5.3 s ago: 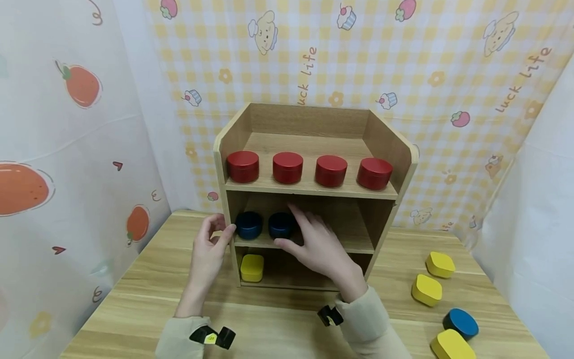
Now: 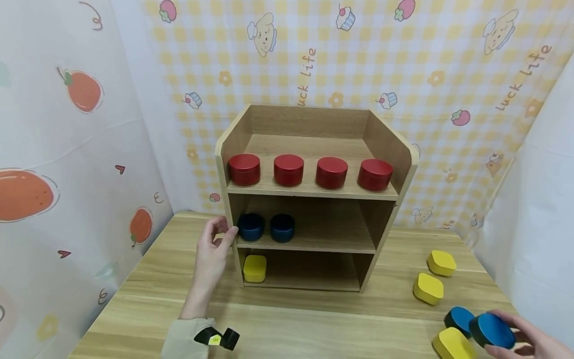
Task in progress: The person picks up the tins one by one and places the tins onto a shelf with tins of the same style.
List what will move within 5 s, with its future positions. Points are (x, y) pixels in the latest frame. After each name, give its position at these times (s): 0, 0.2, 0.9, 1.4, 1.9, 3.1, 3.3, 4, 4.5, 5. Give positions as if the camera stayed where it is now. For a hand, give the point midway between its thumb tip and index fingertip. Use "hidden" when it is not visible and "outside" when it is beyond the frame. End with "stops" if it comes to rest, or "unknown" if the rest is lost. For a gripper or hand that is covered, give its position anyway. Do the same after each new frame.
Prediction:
round blue tin: (491, 331) (476, 322) (411, 291) (366, 269) (330, 240) (303, 206) (304, 208) (305, 209) (317, 222) (318, 228)
right hand: (489, 332) (470, 319) (407, 292) (361, 268) (323, 240) (296, 203) (299, 204) (297, 209) (308, 220) (309, 227)

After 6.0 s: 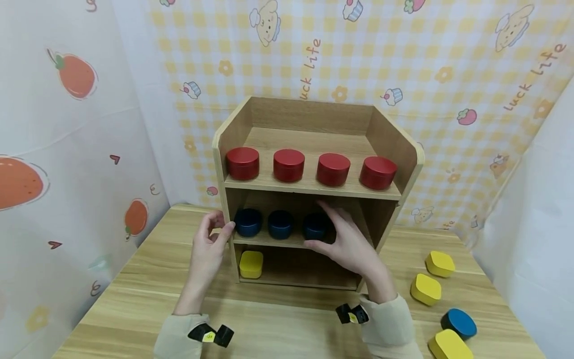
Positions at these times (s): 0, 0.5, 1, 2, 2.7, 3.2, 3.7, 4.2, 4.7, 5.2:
round blue tin: (458, 324) (458, 324) (458, 324) (458, 324) (458, 324) (459, 319) (459, 315) (464, 304) (453, 292) (435, 285)
right hand: (309, 222) (333, 245) (361, 262) (436, 284) (456, 315) (452, 315) (451, 315) (452, 301) (441, 290) (422, 284)

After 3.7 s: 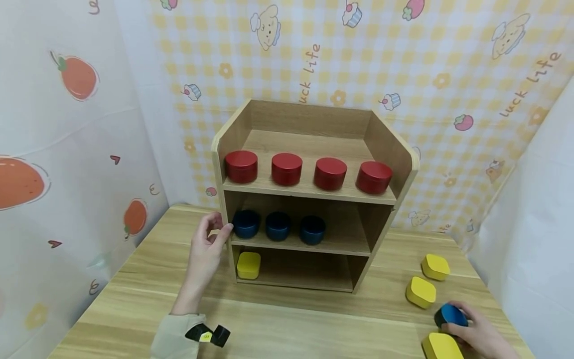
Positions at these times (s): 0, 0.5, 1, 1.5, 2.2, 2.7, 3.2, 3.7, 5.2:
round blue tin: (451, 318) (455, 307) (444, 295) (425, 289) (397, 278) (374, 275) (358, 260) (349, 244) (347, 231)
right hand: (445, 317) (446, 304) (435, 293) (417, 286) (386, 275) (363, 272) (348, 258) (340, 242) (341, 225)

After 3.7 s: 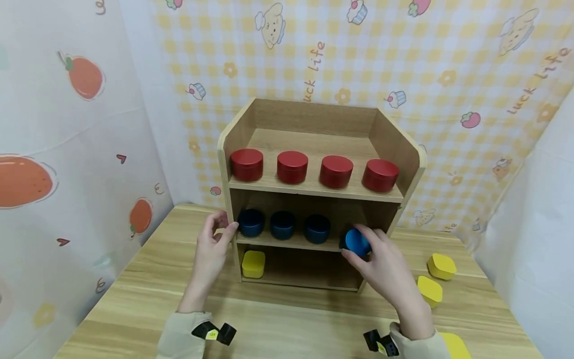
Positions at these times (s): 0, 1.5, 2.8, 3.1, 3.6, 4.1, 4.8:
round blue tin: (355, 242) (353, 230) stops
right hand: (346, 240) (346, 223) (363, 271) (395, 284) (421, 290) (427, 313) (427, 331)

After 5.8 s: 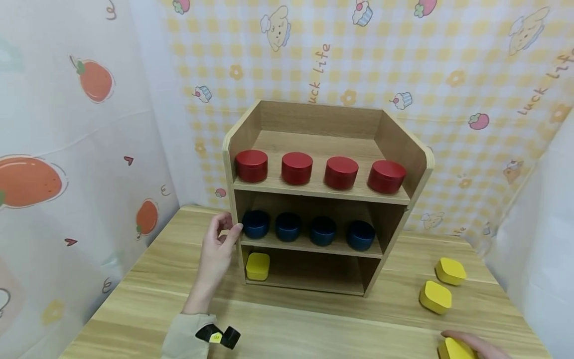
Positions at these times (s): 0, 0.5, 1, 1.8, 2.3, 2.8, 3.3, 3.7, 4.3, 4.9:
square yellow tin: (457, 350) (450, 347) (418, 331) (349, 313) (320, 294) (300, 273) (288, 266) stops
right hand: (447, 352) (440, 346) (403, 330) (334, 314) (307, 295) (288, 274) (277, 267) stops

